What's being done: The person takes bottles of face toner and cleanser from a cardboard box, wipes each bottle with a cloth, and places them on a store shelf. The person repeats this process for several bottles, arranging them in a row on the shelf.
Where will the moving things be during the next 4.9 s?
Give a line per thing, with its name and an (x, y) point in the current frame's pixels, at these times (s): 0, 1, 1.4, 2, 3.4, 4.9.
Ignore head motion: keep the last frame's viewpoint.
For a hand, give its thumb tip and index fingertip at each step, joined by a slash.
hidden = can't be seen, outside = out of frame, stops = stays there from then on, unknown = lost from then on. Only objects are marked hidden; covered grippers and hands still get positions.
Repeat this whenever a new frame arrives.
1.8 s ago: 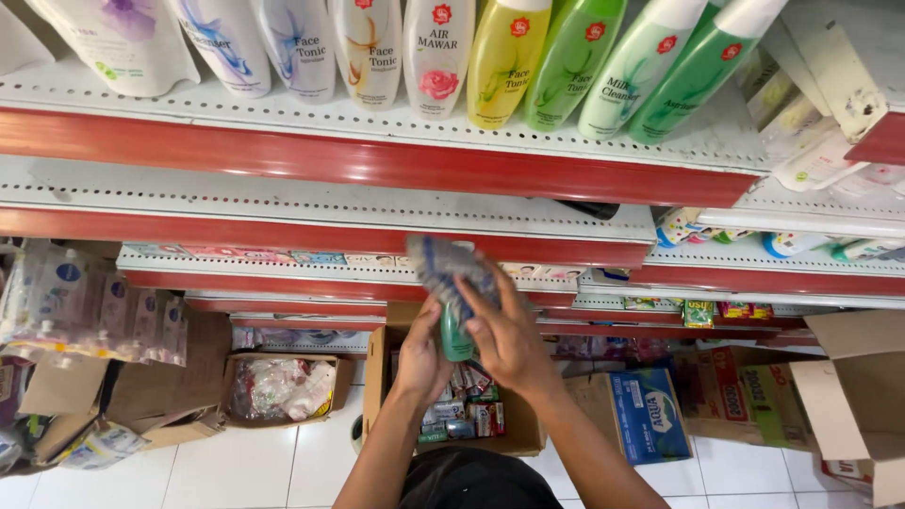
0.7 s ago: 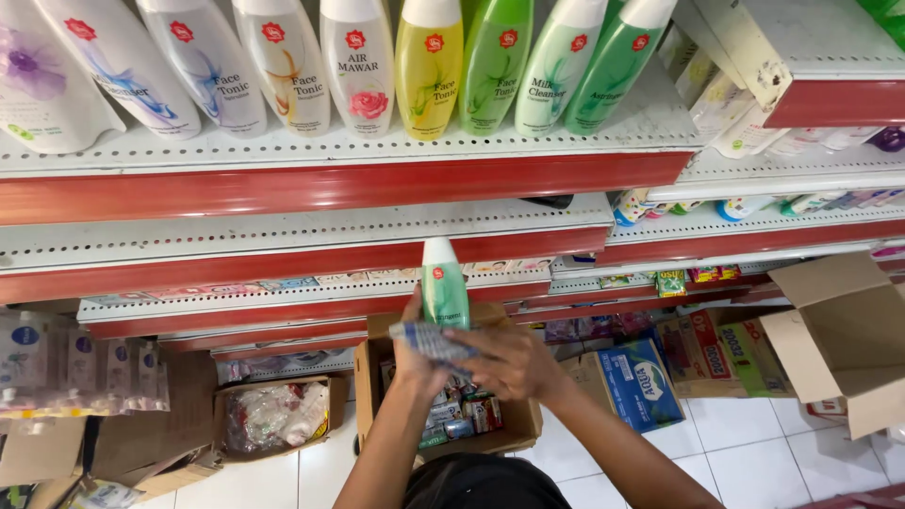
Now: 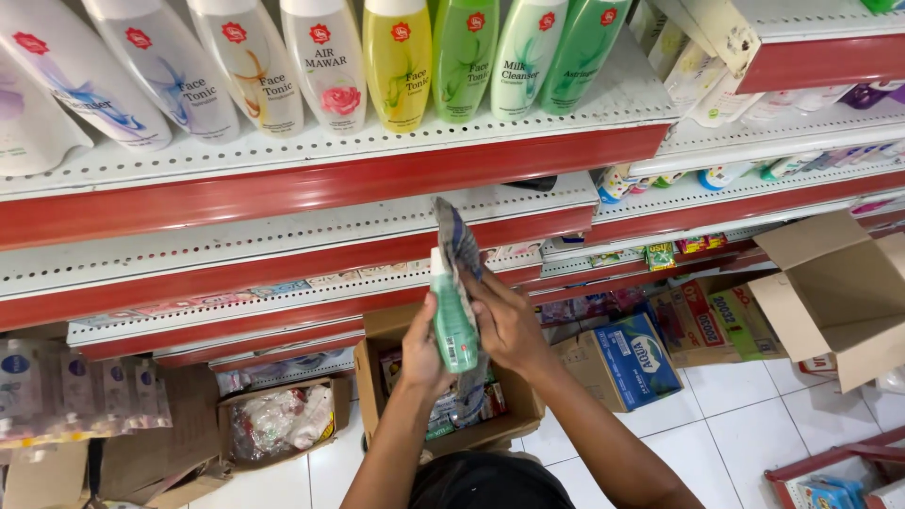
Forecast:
green toner bottle with white cap: (452, 314) (420, 291) (411, 296) (450, 321) (411, 249) (450, 261)
gray checkered cloth: (461, 262) (462, 308) (466, 380) (439, 289) (368, 384) (368, 384)
black barcode scanner: (533, 184) (533, 184) (533, 184) (533, 184) (494, 181) (468, 181)
left hand: (426, 296)/(461, 278) (390, 296)/(406, 258) (410, 305)/(385, 268) (462, 335)/(448, 294) (370, 238)/(404, 222) (458, 280)/(440, 248)
right hand: (473, 307)/(457, 276) (477, 325)/(456, 297) (479, 329)/(449, 327) (470, 314)/(450, 292) (488, 182)/(495, 147) (475, 186)/(482, 145)

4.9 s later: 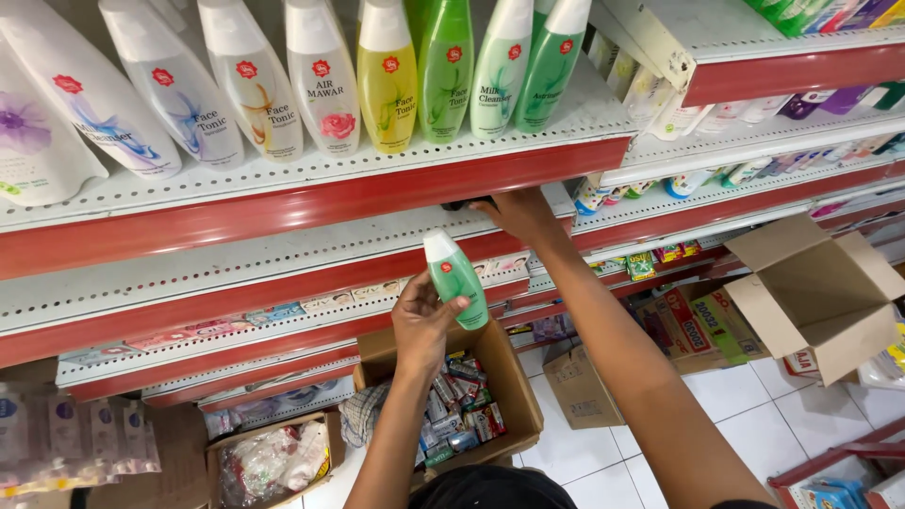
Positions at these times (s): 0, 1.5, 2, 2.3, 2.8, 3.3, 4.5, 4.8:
green toner bottle with white cap: (455, 281) (558, 63) stops
left hand: (464, 300)/(444, 269) (527, 136)/(523, 102) (512, 150)/(514, 137) (493, 160)/(499, 153) (496, 152)/(504, 130) (508, 156)/(519, 114) (493, 167)/(498, 129) (454, 188)/(463, 149)
right hand: (473, 208)/(478, 170) (531, 133)/(576, 80) (523, 134)/(575, 83) (520, 146)/(573, 99) (528, 135)/(568, 93) (527, 143)/(541, 127) (511, 161)/(523, 134) (490, 208)/(500, 174)

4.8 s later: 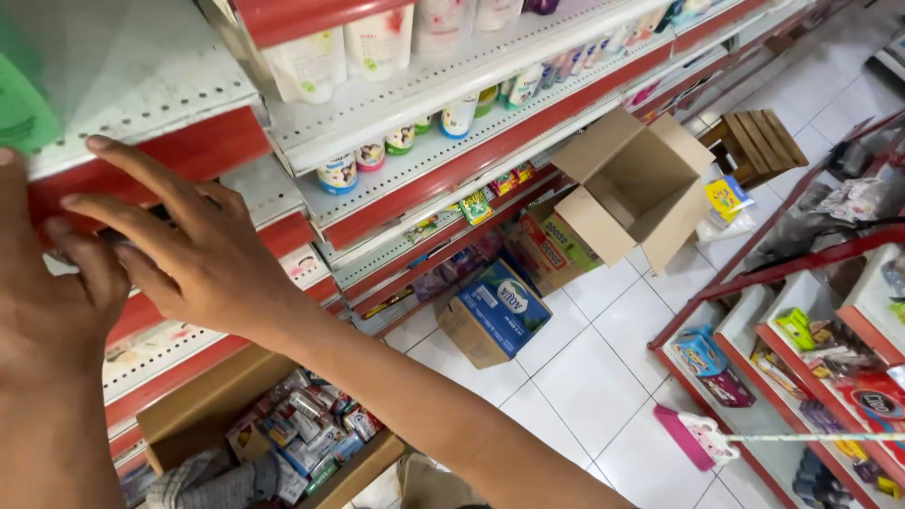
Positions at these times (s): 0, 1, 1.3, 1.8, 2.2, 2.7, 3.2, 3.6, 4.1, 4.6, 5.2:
gray checkered cloth: (212, 482) (212, 482) (212, 482) (212, 482) (212, 482) (212, 482) outside outside outside outside outside
small clear pink bottle: hidden hidden hidden hidden hidden (286, 442) outside outside outside outside (157, 466)
left hand: (64, 238)/(32, 177) outside outside outside outside outside outside outside outside/(73, 469) outside/(110, 453) (65, 476)/(132, 426)
right hand: (126, 258)/(97, 209) (348, 447)/(347, 441) (341, 416)/(342, 414) (325, 428)/(330, 423) (316, 435)/(325, 431) (290, 449)/(292, 429) outside/(162, 487) outside (120, 476)/(91, 449) outside/(60, 494) (93, 482)/(92, 447)

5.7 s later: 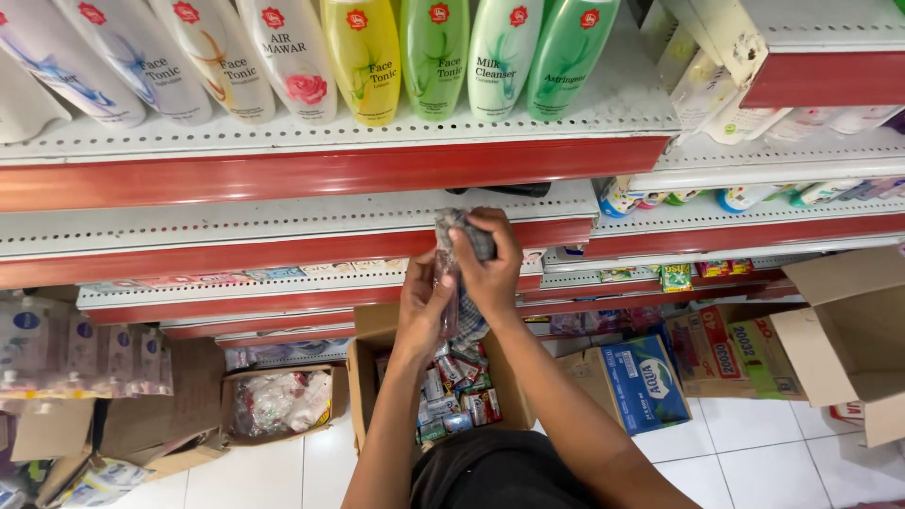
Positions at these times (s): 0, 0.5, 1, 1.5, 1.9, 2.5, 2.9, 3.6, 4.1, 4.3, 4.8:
gray checkered cloth: (467, 254) (463, 274) (442, 282) (459, 327) (490, 336) (489, 379) (508, 371) stops
black barcode scanner: (506, 189) (506, 189) (506, 189) (506, 189) (506, 189) (506, 189) (506, 189) (477, 273) (458, 293) (466, 277) (470, 176)
small clear pink bottle: (447, 290) (438, 306) (425, 289) (431, 308) (409, 313) (438, 341) (440, 309) (387, 236) (387, 230) (384, 232) (458, 240)
left hand: (444, 270)/(440, 249) (416, 279)/(440, 267) (402, 273)/(436, 262) (411, 299)/(429, 289) (378, 308)/(401, 294) (413, 328)/(436, 320) (412, 305)/(436, 278) (357, 237)/(378, 211) (355, 239)/(365, 207) (355, 241)/(361, 211) (479, 252)/(432, 222)
right hand: (449, 238)/(461, 226) (439, 263)/(452, 256) (424, 302)/(433, 289) (450, 342)/(448, 336) (483, 335)/(489, 300) (525, 371)/(513, 335) (484, 214)/(486, 181) (497, 312)/(476, 281) (472, 335)/(466, 330) (477, 319)/(471, 302) (480, 179)/(476, 150)

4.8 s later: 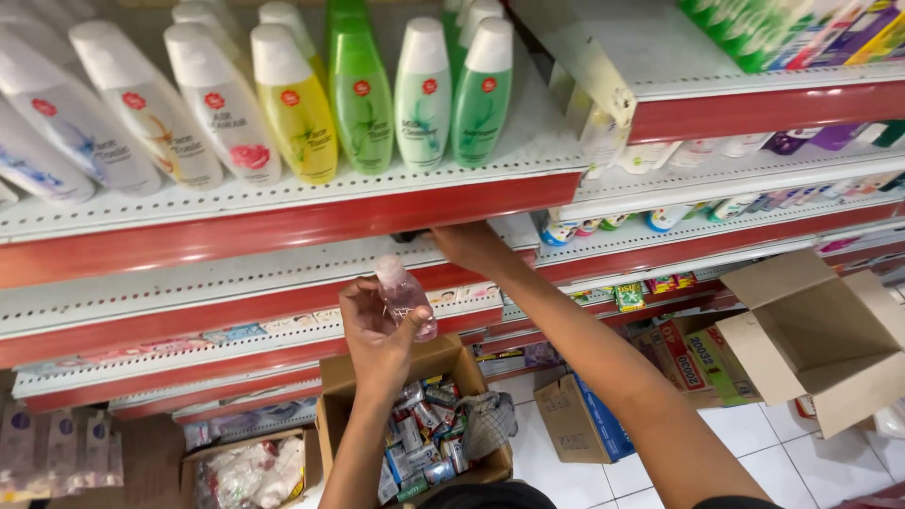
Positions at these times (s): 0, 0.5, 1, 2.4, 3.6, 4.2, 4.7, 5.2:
gray checkered cloth: (488, 420) (488, 420) (488, 420) (488, 420) (471, 400) (446, 371) (384, 395) (404, 415)
small clear pink bottle: (404, 298) (566, 157) (563, 82) hidden hidden hidden hidden hidden
small clear blue bottle: hidden hidden hidden hidden (408, 436) (398, 402) (374, 432) (384, 426)
left hand: (424, 308)/(380, 284) (573, 187)/(538, 139) (552, 129)/(546, 69) (352, 457)/(321, 415) (405, 432)/(417, 404) (344, 399)/(393, 367) (322, 414)/(368, 383) (357, 406)/(380, 381)
right hand: (427, 237)/(419, 211) (538, 222)/(551, 194) (554, 148)/(555, 142) (434, 434)/(435, 423) (463, 396)/(462, 369) (445, 356)/(455, 340) (358, 411)/(359, 394) (378, 400)/(383, 388)

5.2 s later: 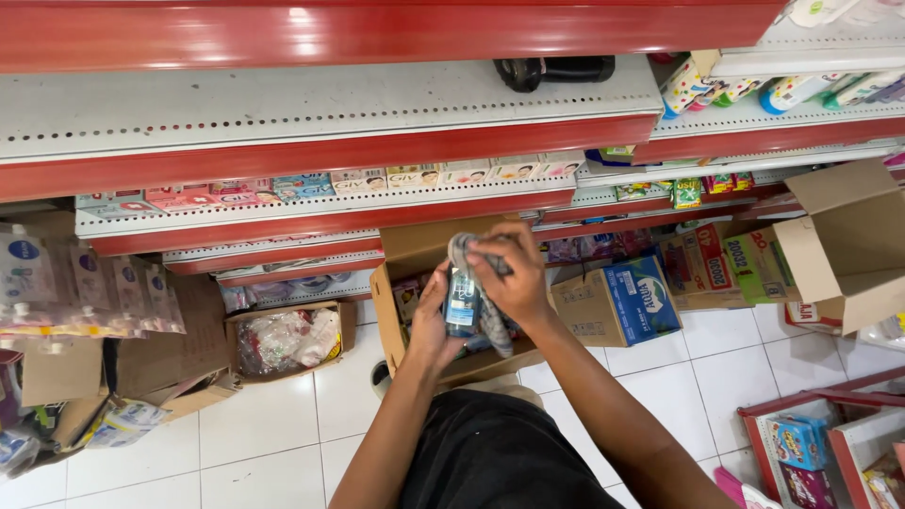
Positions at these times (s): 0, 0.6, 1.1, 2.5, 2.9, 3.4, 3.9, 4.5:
gray checkered cloth: (486, 283) (515, 277) (535, 268) (515, 232) (505, 259) (529, 276) (528, 287) (528, 287)
black barcode scanner: (552, 71) (552, 71) (552, 71) (552, 71) (552, 71) (552, 71) (552, 71) (545, 219)
small clear blue bottle: (461, 293) (489, 284) (501, 272) (484, 245) (483, 257) (481, 268) (500, 227) (432, 176)
left hand: (435, 268)/(457, 246) (471, 260)/(491, 254) (481, 252)/(506, 245) (482, 255)/(478, 217) (478, 258)/(467, 241) (487, 277)/(476, 262) (475, 215)/(508, 192) (404, 178)/(416, 147)
right hand: (464, 263)/(472, 251) (507, 217)/(511, 216) (520, 225)/(529, 220) (495, 224)/(498, 211) (512, 263)/(505, 207) (569, 274)/(571, 253) (559, 138)/(568, 94) (542, 261)/(535, 245)

